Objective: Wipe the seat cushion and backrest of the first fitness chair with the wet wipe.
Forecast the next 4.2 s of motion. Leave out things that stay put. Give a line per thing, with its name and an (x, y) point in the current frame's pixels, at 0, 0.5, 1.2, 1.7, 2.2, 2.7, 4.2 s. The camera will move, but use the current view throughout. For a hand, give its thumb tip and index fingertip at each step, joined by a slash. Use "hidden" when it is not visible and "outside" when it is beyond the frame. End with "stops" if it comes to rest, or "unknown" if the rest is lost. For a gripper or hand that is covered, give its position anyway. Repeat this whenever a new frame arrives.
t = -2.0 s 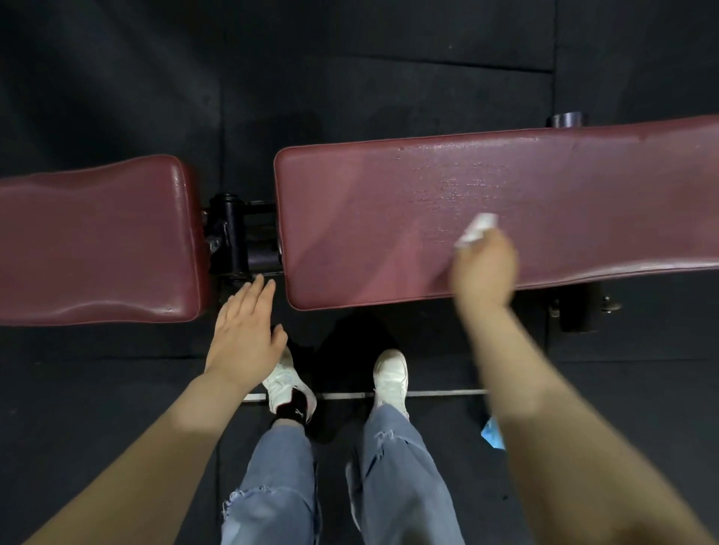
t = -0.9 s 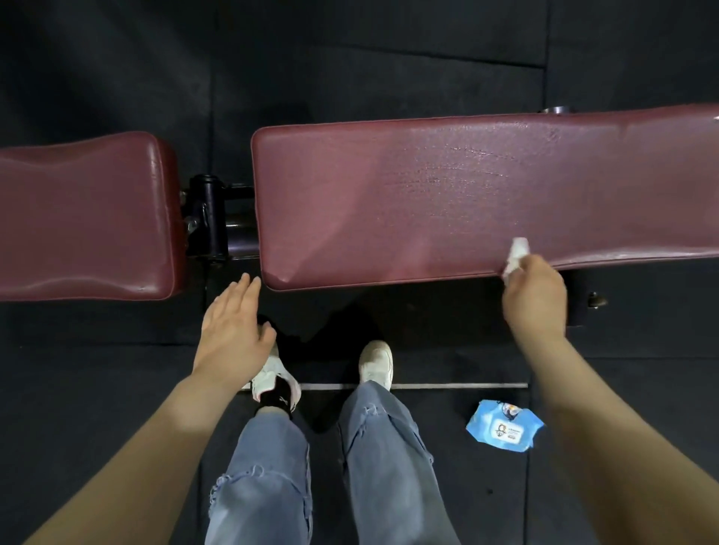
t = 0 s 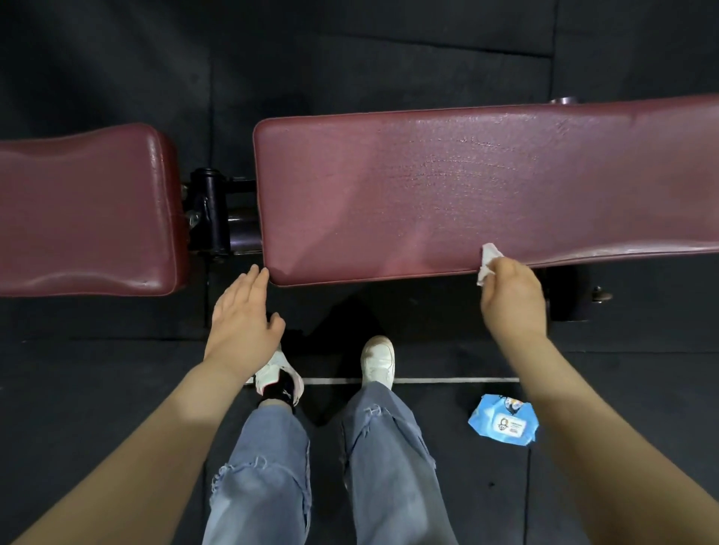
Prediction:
white wet wipe: (489, 258) (266, 282) (249, 219) (291, 230) (322, 266) (336, 198) (435, 104)
left hand: (274, 314)/(261, 266) (258, 314)/(246, 268) (244, 295)/(233, 248) (260, 282)/(253, 232) (264, 273)/(259, 221) (283, 270)/(281, 216) (360, 254)/(362, 205)
right hand: (497, 279)/(495, 278) (290, 305)/(281, 300) (285, 229)/(263, 220) (329, 248)/(305, 238) (354, 273)/(328, 263) (367, 216)/(341, 193) (449, 143)/(438, 133)

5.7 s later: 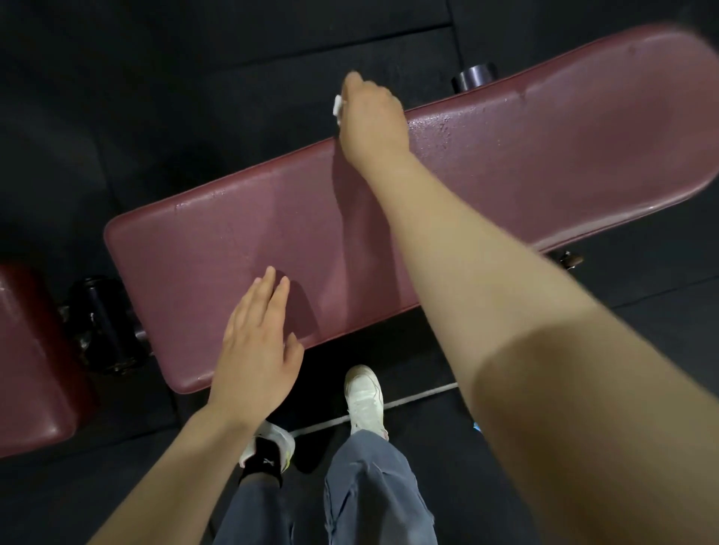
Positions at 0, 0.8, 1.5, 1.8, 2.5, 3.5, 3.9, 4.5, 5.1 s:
white wet wipe: (338, 108) (458, 268) hidden hidden hidden hidden hidden outside outside
left hand: (289, 334)/(282, 278) (281, 369)/(275, 297) unknown
right hand: (354, 107)/(353, 97) (474, 276)/(466, 275) unknown

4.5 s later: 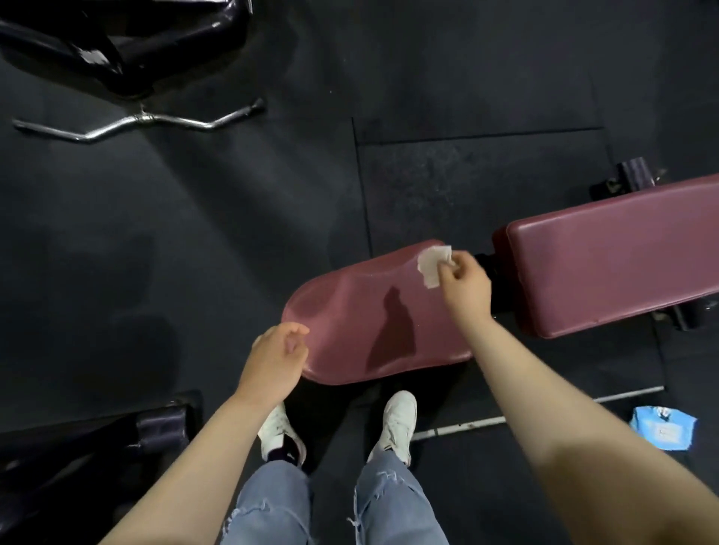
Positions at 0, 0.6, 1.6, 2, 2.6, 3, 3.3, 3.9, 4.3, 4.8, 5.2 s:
white wet wipe: (434, 264) (330, 269) (445, 251) (273, 321) (313, 305) (405, 285) (409, 293) (421, 283) (307, 342) (332, 332) (475, 339)
left hand: (300, 342)/(311, 329) (278, 342)/(283, 323) (294, 358)/(282, 326) (281, 364)/(276, 336) (284, 370)/(272, 340) (303, 382)/(285, 349) (304, 388)/(286, 353) (291, 399)/(274, 365) (290, 399)/(275, 365) (294, 399)/(279, 365) (295, 398)/(281, 364)
right hand: (444, 265)/(442, 262) (332, 290)/(322, 279) (451, 268)/(446, 249) (283, 341)/(274, 341) (326, 330)/(311, 314) (426, 317)/(409, 299) (414, 307)/(413, 298) (434, 306)/(437, 304) (331, 369)/(318, 362) (337, 358)/(331, 344) (477, 353)/(481, 353)

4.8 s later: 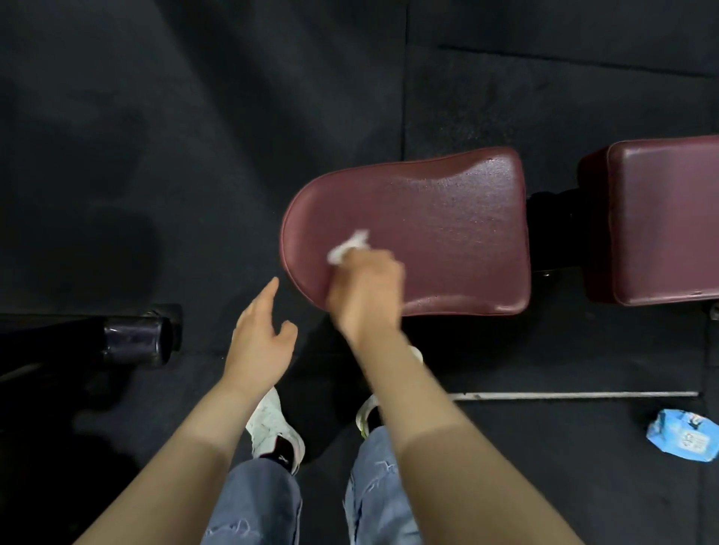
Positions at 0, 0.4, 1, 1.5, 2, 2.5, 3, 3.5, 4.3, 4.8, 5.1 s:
white wet wipe: (349, 246) (538, 288) (498, 276) (316, 311) (520, 310) (398, 305) (299, 285) (295, 273) (346, 160) (373, 203) (395, 252)
left hand: (286, 323)/(274, 277) (288, 322)/(276, 276) (296, 323)/(291, 273) (284, 334)/(279, 287) (300, 340)/(294, 294) (296, 339)/(292, 292) (270, 334)/(264, 291) (275, 309)/(262, 259) (285, 297)/(276, 248) (309, 286)/(292, 237) (323, 291)/(318, 237)
right hand: (351, 280)/(345, 262) (537, 305)/(541, 307) (514, 311)/(508, 309) (350, 331)/(343, 324) (524, 319)/(526, 317) (383, 308)/(376, 304) (320, 292)/(313, 283) (326, 292)/(310, 285) (377, 167)/(380, 166) (400, 197)/(401, 197) (415, 278)/(410, 276)

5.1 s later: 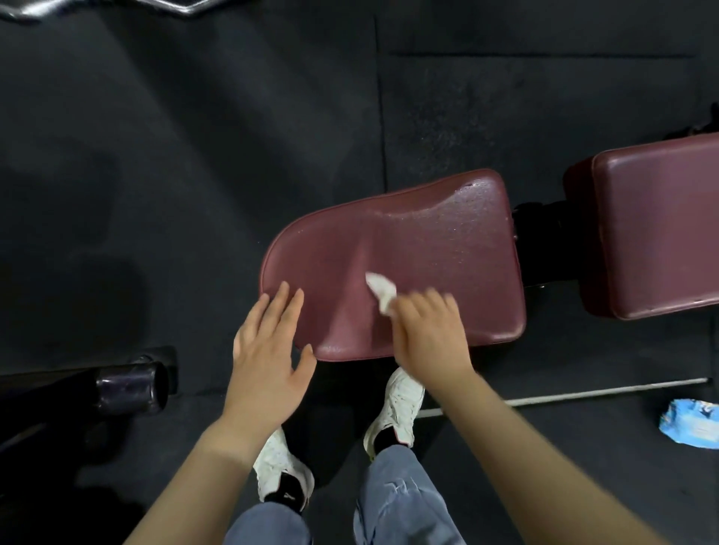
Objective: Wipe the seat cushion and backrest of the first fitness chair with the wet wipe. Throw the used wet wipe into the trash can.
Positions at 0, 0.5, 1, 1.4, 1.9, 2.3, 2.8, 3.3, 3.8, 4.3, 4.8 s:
white wet wipe: (382, 291) (410, 268) (449, 244) (456, 165) (480, 211) (511, 309) (490, 168) (524, 320) (660, 431) hidden hidden
left hand: (310, 343)/(299, 287) (348, 331)/(343, 273) (369, 334)/(368, 277) (377, 328)/(382, 272) (389, 329)/(399, 273) (392, 329)/(400, 272) (391, 331)/(398, 274) (407, 366)/(419, 305) (462, 464)/(494, 367) unknown
right hand: (405, 317)/(400, 315) (428, 294)/(424, 298) (463, 273)/(461, 271) (473, 175)/(470, 175) (484, 233)/(487, 230) (513, 330)/(510, 328) (505, 169)/(503, 173) (526, 337)/(524, 336) (688, 444)/(669, 446) unknown

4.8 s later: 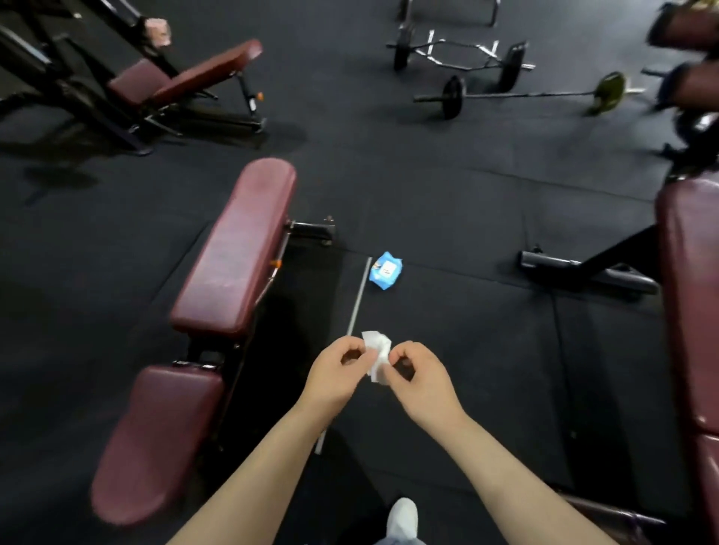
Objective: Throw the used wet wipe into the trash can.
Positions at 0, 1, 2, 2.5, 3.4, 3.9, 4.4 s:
white wet wipe: (376, 355) (469, 237) (435, 195) (418, 230) (412, 255) (432, 209) (482, 133)
blue wet wipe pack: (385, 271) (385, 271) (385, 271) (385, 271) (386, 269) (397, 214) (432, 136)
left hand: (372, 352)/(371, 362) (457, 233)/(469, 232) (396, 194)/(396, 194) (392, 237)/(390, 236) (392, 271)/(383, 264) (400, 217)/(396, 208) (433, 138)/(432, 132)
right hand: (383, 368)/(390, 370) (477, 239)/(474, 237) (442, 193)/(441, 194) (424, 230)/(423, 230) (416, 254)/(417, 254) (438, 209)/(437, 209) (490, 134)/(488, 132)

